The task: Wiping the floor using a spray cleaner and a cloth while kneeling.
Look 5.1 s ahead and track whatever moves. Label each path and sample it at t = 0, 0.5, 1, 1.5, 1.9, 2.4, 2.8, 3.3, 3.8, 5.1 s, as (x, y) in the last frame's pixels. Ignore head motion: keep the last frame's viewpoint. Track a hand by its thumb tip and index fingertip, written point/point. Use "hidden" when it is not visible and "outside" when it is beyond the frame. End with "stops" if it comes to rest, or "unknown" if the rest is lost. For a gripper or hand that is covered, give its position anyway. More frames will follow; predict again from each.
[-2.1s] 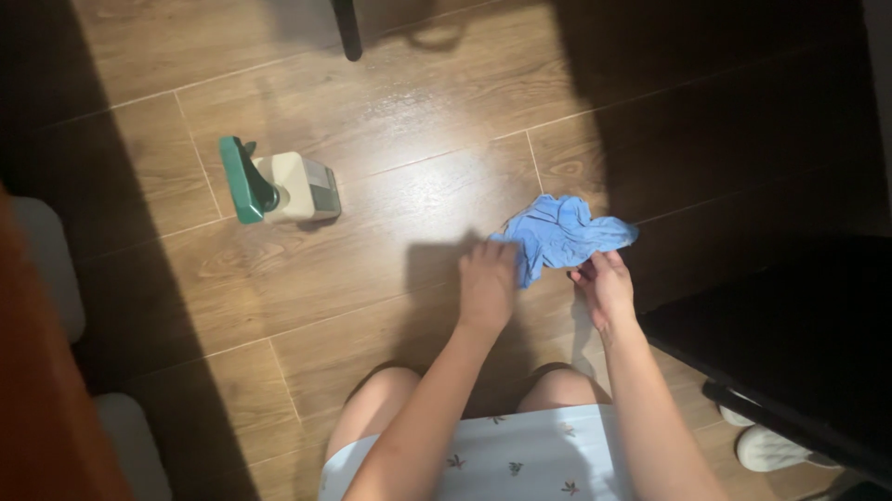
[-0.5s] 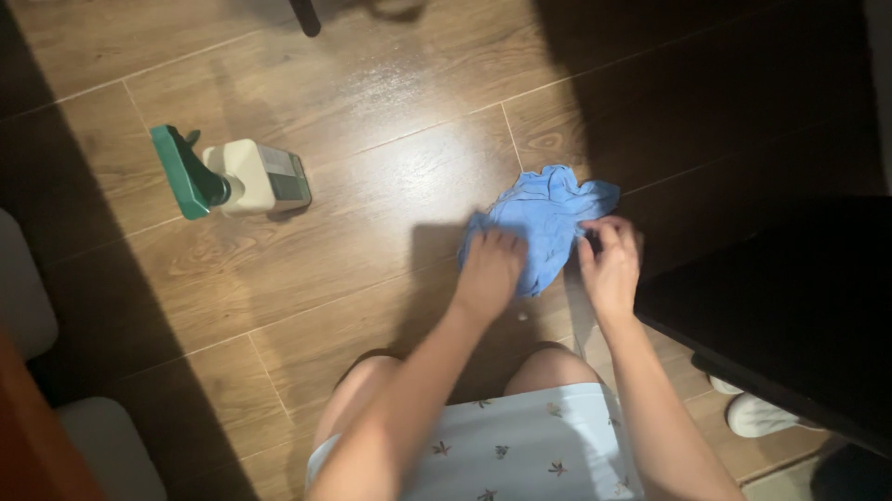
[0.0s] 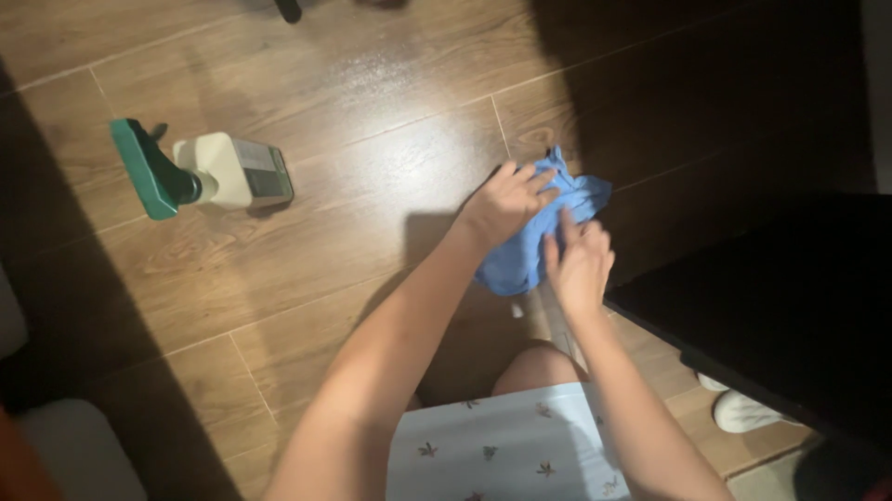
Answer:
blue cleaning cloth: (538, 231) (528, 225) (514, 243) (530, 241) (538, 249) (539, 242) (548, 232) (543, 235) (535, 234) (485, 299)
left hand: (537, 201)/(553, 185) (525, 187)/(530, 181) (508, 210)/(512, 197) (486, 301)/(494, 284) (481, 275)/(500, 256) (495, 269)/(502, 262) (516, 262)/(527, 254) (485, 274)/(508, 254) (495, 263)/(511, 251) (458, 359)/(469, 352)
right hand: (549, 238)/(564, 209) (555, 225)/(570, 201) (561, 241)/(560, 226) (572, 238)/(588, 213) (527, 303)/(548, 266) (541, 293)/(547, 273) (557, 279)/(562, 270) (578, 282)/(585, 275) (588, 239)/(585, 237) (551, 304)/(544, 301)

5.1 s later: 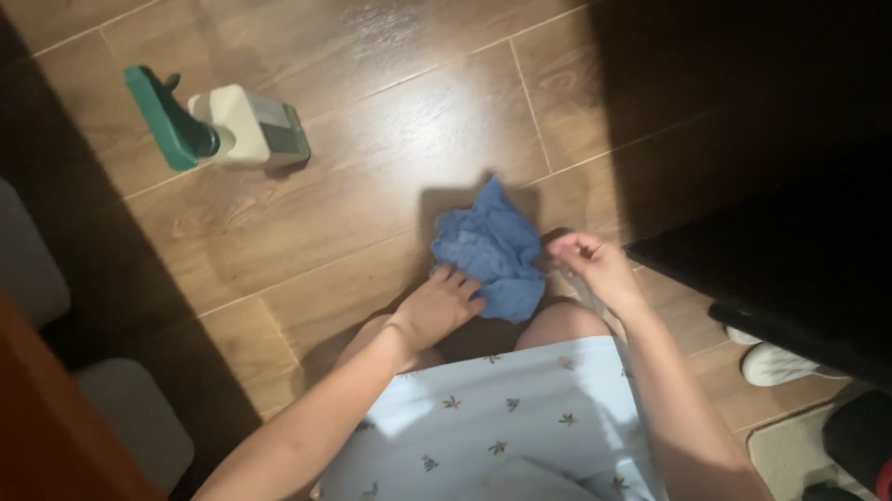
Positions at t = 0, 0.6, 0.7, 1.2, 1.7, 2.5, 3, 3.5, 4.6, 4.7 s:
blue cleaning cloth: (492, 250) (493, 257) (493, 259) (498, 258) (486, 230) (479, 228) (477, 231) (475, 228) stops
left hand: (467, 310)/(478, 303) (471, 309)/(483, 305) (479, 299)/(485, 292) (484, 289)/(486, 280) (437, 220)/(443, 206) (442, 261)/(422, 257) (453, 235)/(423, 228) (448, 235)/(436, 232) (470, 252)/(466, 242) (483, 263)/(469, 246)
right hand: (558, 252)/(551, 251) (513, 265)/(498, 246) (524, 263)/(521, 248) (533, 235)/(515, 223) (520, 254)/(540, 227) (506, 230)/(515, 222) (512, 239)/(547, 209) (486, 239)/(529, 214) (496, 240)/(490, 200) (498, 240)/(482, 206)

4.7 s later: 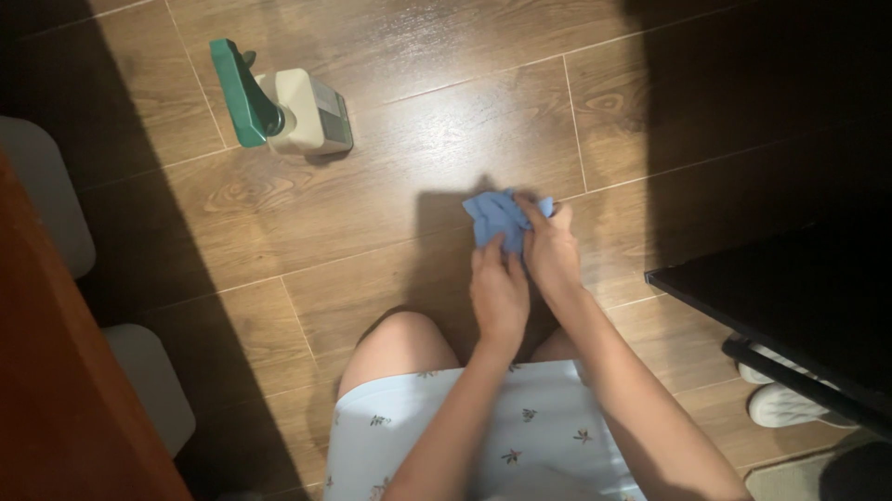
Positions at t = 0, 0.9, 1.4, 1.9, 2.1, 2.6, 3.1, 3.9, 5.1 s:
blue cleaning cloth: (502, 220) (542, 196) (559, 207) (664, 147) (535, 108) (454, 126) (467, 153) (474, 149) (196, 64)
cream spray bottle with green trigger: (287, 110) (287, 110) (287, 110) (287, 110) (287, 110) (287, 110) (227, 99) (152, 162) (184, 224)
left hand: (514, 253)/(502, 235) (542, 206)/(530, 195) (551, 211)/(513, 207) (356, 221)/(329, 226) (331, 223)/(294, 217) (346, 167)/(221, 131) (252, 84)/(189, 44) (174, 151)/(104, 136) (411, 232)/(391, 225)
right hand: (530, 231)/(518, 196) (558, 201)/(552, 178) (572, 200)/(562, 195) (626, 155)/(665, 143) (512, 129)/(536, 104) (434, 148)/(445, 127) (446, 177)/(459, 155) (456, 169)/(470, 149) (232, 59)/(201, 33)

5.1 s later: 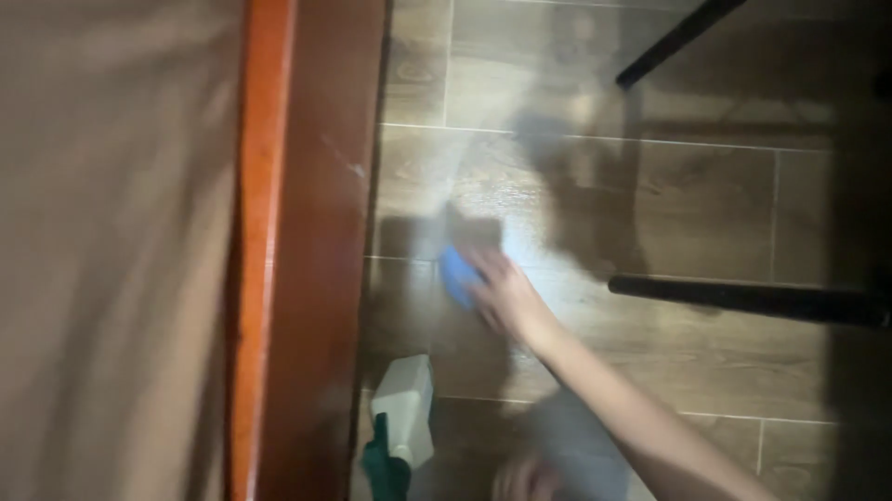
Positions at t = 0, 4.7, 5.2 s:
blue cleaning cloth: (461, 276) outside (477, 42)
right hand: (490, 282)/(479, 258) outside outside

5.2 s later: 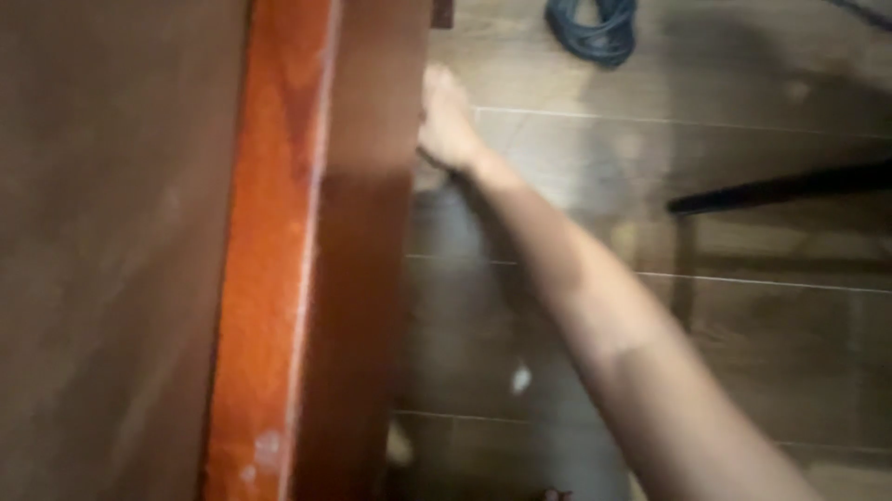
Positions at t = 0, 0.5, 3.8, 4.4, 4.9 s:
blue cleaning cloth: (483, 178) (486, 376) (826, 336) outside outside
right hand: (399, 112)/(399, 81) (509, 367)/(499, 345) (842, 340)/(824, 327) outside outside

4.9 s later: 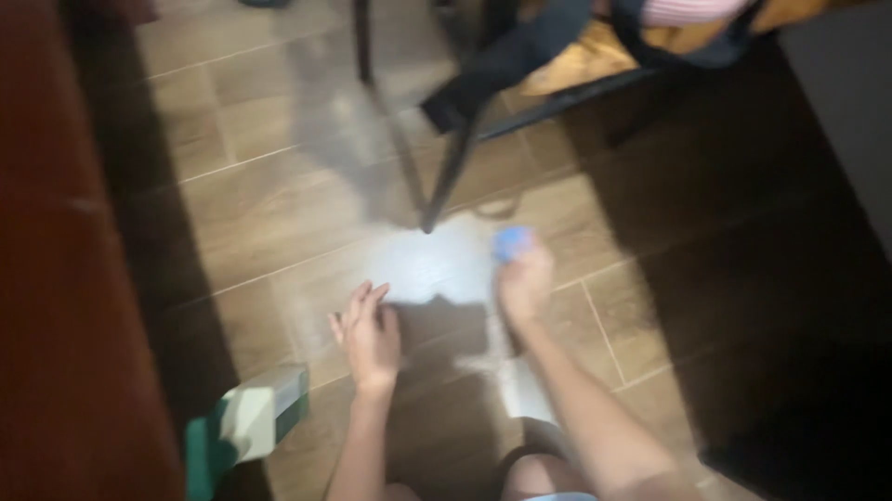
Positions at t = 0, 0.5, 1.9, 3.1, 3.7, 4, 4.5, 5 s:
blue cleaning cloth: (511, 245) (598, 294) (613, 309) (676, 298) (405, 363) (314, 331) (419, 457) (390, 439)
cream spray bottle with green trigger: (251, 422) (251, 422) (251, 422) (251, 422) (251, 422) outside outside outside
left hand: (388, 310)/(385, 288) (412, 302)/(419, 281) (430, 283)/(424, 258) (298, 473)/(291, 499) outside outside outside outside
right hand: (511, 261)/(508, 254) (590, 307)/(585, 291) (599, 321)/(618, 301) (664, 304)/(672, 288) (420, 373)/(410, 358) (335, 345)/(314, 334) (440, 479)/(425, 474) (413, 458)/(395, 453)

